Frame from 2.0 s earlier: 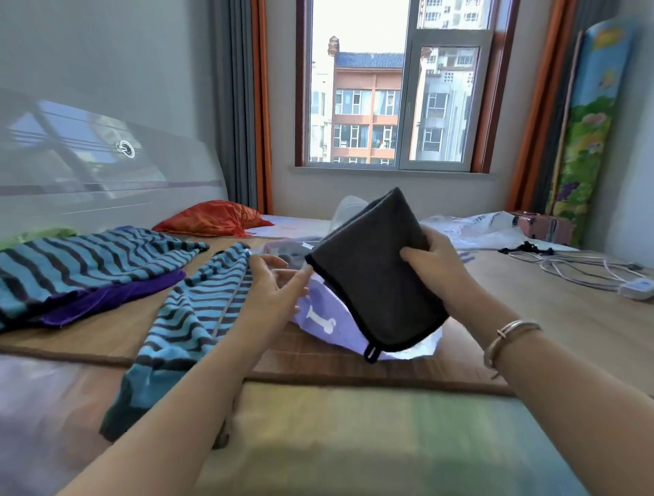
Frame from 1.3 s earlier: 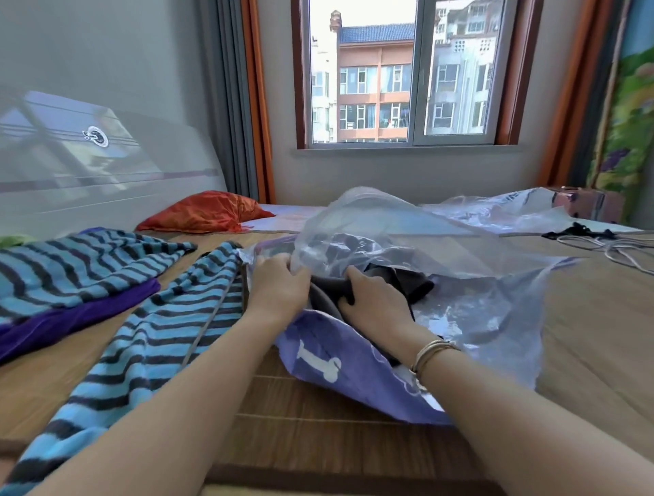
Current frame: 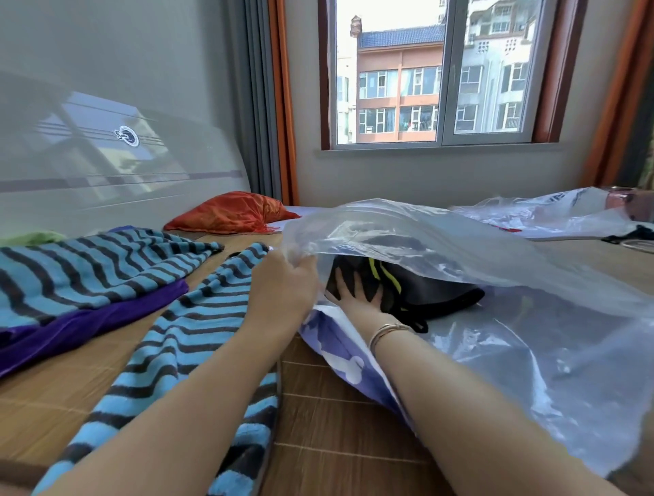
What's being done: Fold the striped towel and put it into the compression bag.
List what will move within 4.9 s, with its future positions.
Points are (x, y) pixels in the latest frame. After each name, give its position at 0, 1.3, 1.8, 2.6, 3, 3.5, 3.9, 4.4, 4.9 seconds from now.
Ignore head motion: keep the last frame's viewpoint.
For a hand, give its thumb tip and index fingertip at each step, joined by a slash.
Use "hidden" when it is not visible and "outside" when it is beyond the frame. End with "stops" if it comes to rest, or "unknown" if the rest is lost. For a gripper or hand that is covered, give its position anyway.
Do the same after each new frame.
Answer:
gray and yellow cloth: (366, 284) (367, 310) stops
blue and brown striped towel with orange rings: (184, 353) (184, 353) (201, 374) (280, 424) (281, 452) (274, 491) outside outside outside
clear and purple compression bag: (455, 317) (499, 366) (509, 436) stops
left hand: (306, 246)/(308, 267) (285, 388)/(250, 368) outside outside outside unknown
right hand: (314, 315)/(314, 278) (376, 389)/(365, 353) outside outside outside outside outside outside outside

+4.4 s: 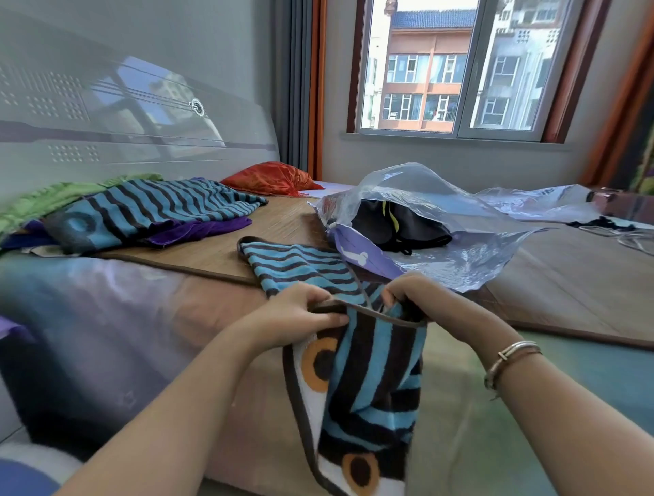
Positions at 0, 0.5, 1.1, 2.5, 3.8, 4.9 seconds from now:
blue and brown striped towel with orange rings: (353, 343) (344, 346) (386, 382) (409, 400) (405, 401) (387, 299)
left hand: (348, 319)/(347, 318) (341, 325)/(310, 325) (360, 306)/(357, 307) (401, 303)/(389, 299) (404, 300)/(398, 292) (328, 190)/(318, 208)
right hand: (393, 303)/(398, 304) (348, 295)/(360, 294) (420, 282)/(425, 270) (404, 304)/(403, 323) (389, 274)/(400, 287) (518, 171)/(514, 187)

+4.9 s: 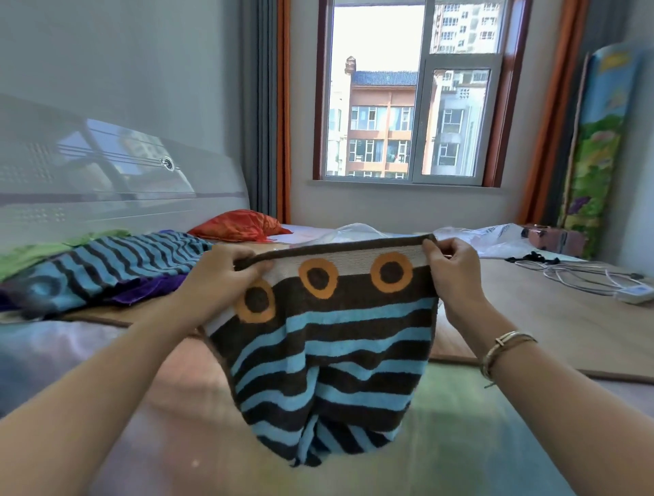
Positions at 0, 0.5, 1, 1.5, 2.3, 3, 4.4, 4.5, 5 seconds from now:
blue and brown striped towel with orange rings: (329, 348) (328, 389) (267, 393) (212, 324) (206, 355) (199, 359) (189, 341) (194, 343) (213, 330)
left hand: (277, 260)/(270, 274) (236, 317)/(246, 314) (192, 302)/(185, 295) (151, 247)/(145, 248) (126, 364)/(118, 372) (103, 408)/(81, 415) (74, 357)/(76, 348) (87, 343)/(89, 335) (144, 296)/(140, 300)
right hand: (426, 237)/(425, 249) (409, 274)/(408, 284) (346, 280)/(358, 269) (266, 242)/(265, 226) (211, 334)/(230, 315) (283, 353)/(293, 342) (285, 329)/(281, 326) (284, 316)/(280, 316) (289, 294)/(293, 295)

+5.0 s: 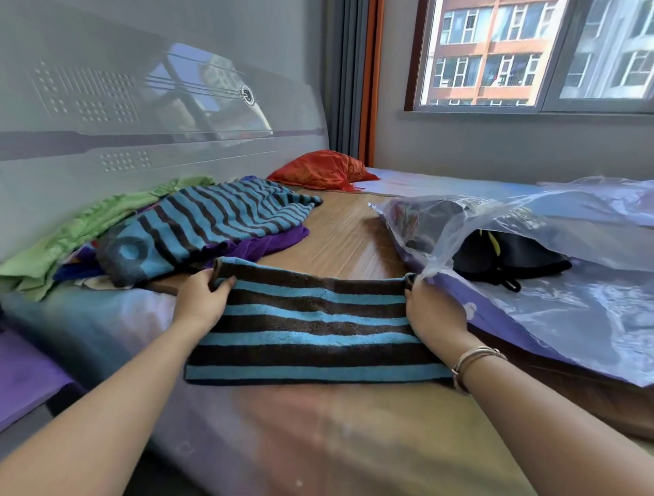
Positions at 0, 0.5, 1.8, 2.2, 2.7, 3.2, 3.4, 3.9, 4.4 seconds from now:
blue and brown striped towel with orange rings: (315, 325) (324, 336) (309, 354) (449, 377) (644, 267) (492, 292) (475, 266) (482, 258) (472, 256)
clear and purple compression bag: (531, 276) (531, 276) (531, 276) (531, 276) (531, 276) (575, 284) (563, 261) (572, 275) (558, 275)
left hand: (233, 275)/(229, 276) (314, 307)/(311, 293) (283, 338)/(273, 332) (424, 301)/(442, 274) (570, 183)/(568, 171) (465, 211)/(465, 217) (456, 184)/(460, 193) (481, 202)/(464, 199) (467, 195)/(470, 219)
right hand: (416, 286)/(419, 286) (399, 321)/(418, 325) (301, 318)/(299, 291) (460, 324)/(421, 232) outside (525, 291)/(514, 263) (496, 257)/(489, 241) (500, 275)/(487, 255) (428, 265)/(434, 228)

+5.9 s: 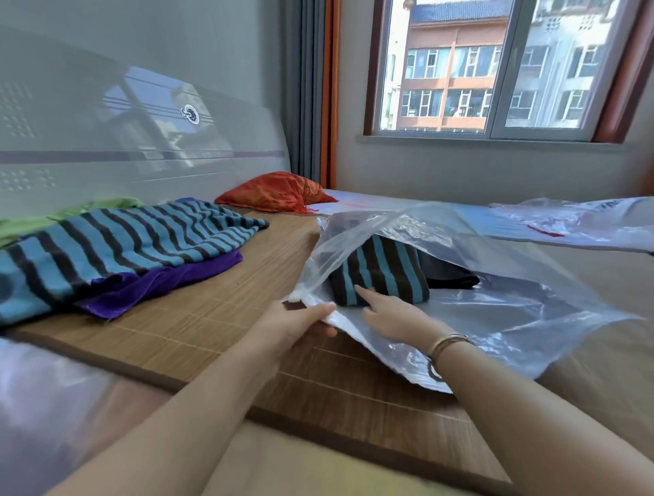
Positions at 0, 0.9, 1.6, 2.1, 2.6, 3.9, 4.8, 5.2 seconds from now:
blue and brown striped towel with gray rings: (123, 248) (123, 248) (123, 248) (190, 266) (278, 352) (234, 401) (334, 384) (382, 356)
clear and purple compression bag: (445, 297) (434, 284) stops
left hand: (340, 307)/(334, 315) (71, 315)/(74, 293) (51, 319)/(49, 318) (160, 303)/(160, 298) (192, 340)/(177, 338) (194, 364)/(210, 367) (262, 256)/(289, 274) (200, 191)/(228, 204)
right hand: (365, 305)/(357, 285) (198, 319)/(210, 301) (209, 317)/(212, 301) (219, 292)/(210, 301) (279, 349)/(264, 330) (222, 378)/(209, 384) (531, 258)/(493, 299) outside

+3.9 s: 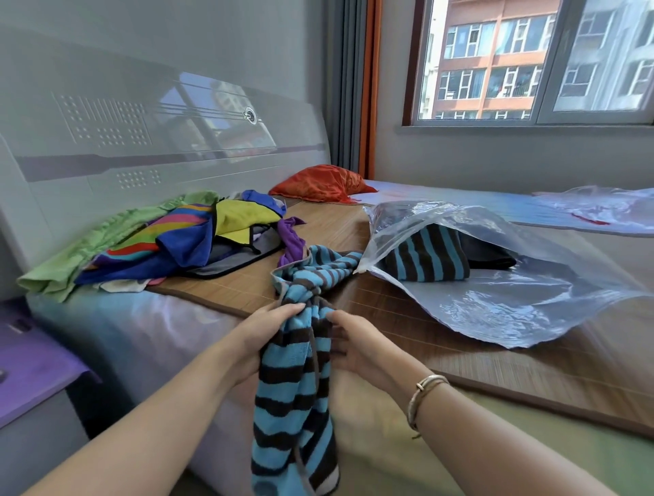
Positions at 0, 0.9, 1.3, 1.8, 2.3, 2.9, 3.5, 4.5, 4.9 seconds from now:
blue and brown striped towel with gray rings: (298, 358) (399, 362) (449, 341) (477, 315) (463, 383) (448, 372) (448, 373) (452, 437) (454, 432)
left hand: (305, 305)/(311, 310) (384, 226)/(396, 236) (351, 191)/(354, 198) (344, 152)/(342, 146) (350, 204)/(353, 203) (357, 244)/(361, 238) (353, 260)/(353, 242) (318, 453)/(359, 446) (413, 410)/(406, 376)
right hand: (322, 317)/(311, 322) (541, 228)/(515, 248) outside outside outside (628, 272)/(630, 247) (635, 285)/(634, 241) outside (601, 454)/(650, 470)

